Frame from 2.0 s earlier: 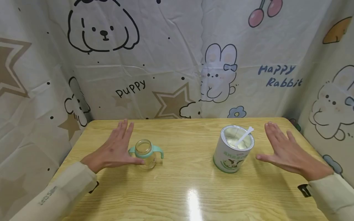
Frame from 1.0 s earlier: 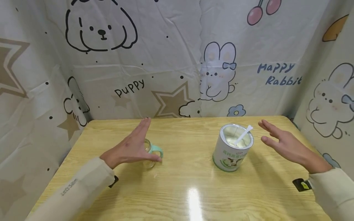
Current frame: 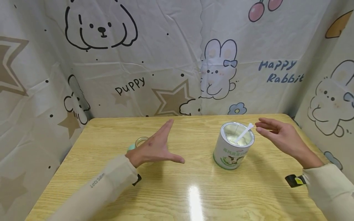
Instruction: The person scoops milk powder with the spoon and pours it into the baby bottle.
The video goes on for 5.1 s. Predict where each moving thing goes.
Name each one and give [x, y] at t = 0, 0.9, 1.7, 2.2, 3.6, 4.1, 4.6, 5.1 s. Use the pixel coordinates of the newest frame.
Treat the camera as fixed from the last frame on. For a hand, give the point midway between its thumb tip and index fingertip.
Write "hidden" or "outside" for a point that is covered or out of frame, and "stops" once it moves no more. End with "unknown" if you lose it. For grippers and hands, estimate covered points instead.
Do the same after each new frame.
left hand: [179, 137] [195, 141] [208, 139] [216, 138] [229, 138] stops
right hand: [255, 124] [250, 124] [247, 126] [246, 126] [241, 130] [252, 122] [253, 124] [255, 123]

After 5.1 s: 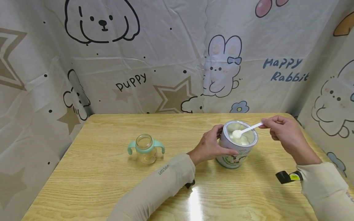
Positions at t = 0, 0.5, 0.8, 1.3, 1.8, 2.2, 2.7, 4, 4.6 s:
white plastic measuring spoon: [247, 130] [247, 128] [248, 125] [247, 124] [240, 122] [237, 121] [231, 120] [205, 119] [189, 119]
left hand: [231, 138] [225, 137] [221, 135] [211, 132] [201, 129] [194, 127] [185, 126] [158, 131] [152, 139]
right hand: [259, 122] [260, 121] [260, 117] [260, 116] [253, 114] [249, 112] [243, 111] [216, 111] [202, 111]

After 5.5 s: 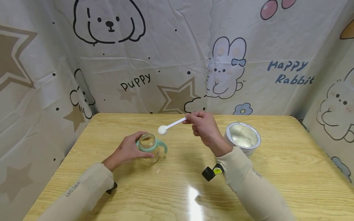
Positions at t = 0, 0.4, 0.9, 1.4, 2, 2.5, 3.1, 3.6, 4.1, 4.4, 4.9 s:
white plastic measuring spoon: [173, 125] [165, 127] [158, 131] [158, 135] [158, 135] [158, 135] [169, 127] [182, 123] [196, 120] [207, 119] [222, 118]
left hand: [153, 144] [154, 143] [154, 142] [155, 143] [155, 143] [155, 142] [155, 139] [160, 132] [169, 129] [174, 128] [183, 129]
right hand: [185, 116] [177, 119] [171, 123] [168, 134] [169, 136] [170, 134] [182, 126] [196, 121] [211, 119] [222, 119] [239, 120]

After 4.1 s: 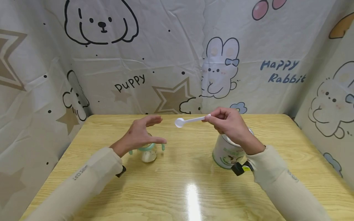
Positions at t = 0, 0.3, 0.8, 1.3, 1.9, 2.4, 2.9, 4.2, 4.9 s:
white plastic measuring spoon: [191, 120] [201, 119] [217, 118] [232, 119] [242, 125] [242, 130] [242, 132] [234, 132] [234, 132]
left hand: [164, 129] [169, 129] [178, 129] [184, 130] [195, 133] [207, 135] [216, 138] [230, 138] [230, 138]
right hand: [205, 118] [216, 118] [233, 119] [248, 121] [258, 123] [256, 125] [253, 126] [238, 128] [241, 127]

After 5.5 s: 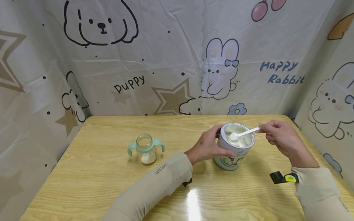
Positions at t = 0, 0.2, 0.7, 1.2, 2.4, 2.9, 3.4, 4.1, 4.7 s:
white plastic measuring spoon: [244, 133] [245, 133] [245, 134] [245, 133] [237, 122] [228, 119] [220, 118] [206, 118] [192, 119]
left hand: [230, 139] [230, 139] [229, 139] [228, 139] [205, 129] [194, 126] [186, 124] [173, 125] [159, 128]
right hand: [257, 128] [258, 128] [257, 129] [258, 128] [251, 116] [242, 114] [233, 113] [220, 112] [205, 113]

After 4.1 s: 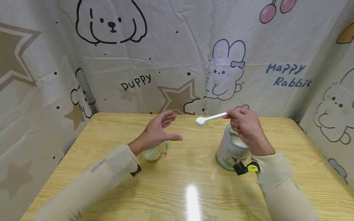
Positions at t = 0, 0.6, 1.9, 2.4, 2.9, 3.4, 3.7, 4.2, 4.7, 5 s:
white plastic measuring spoon: [211, 117] [197, 118] [169, 124] [161, 127] [158, 133] [158, 134] [158, 135] [157, 134] [165, 127] [174, 123]
left hand: [178, 124] [164, 126] [156, 140] [157, 139] [157, 139] [156, 139] [156, 140] [156, 139] [158, 135] [160, 130]
right hand: [225, 113] [211, 113] [183, 120] [175, 122] [170, 128] [168, 134] [167, 136] [168, 134] [179, 125] [189, 119]

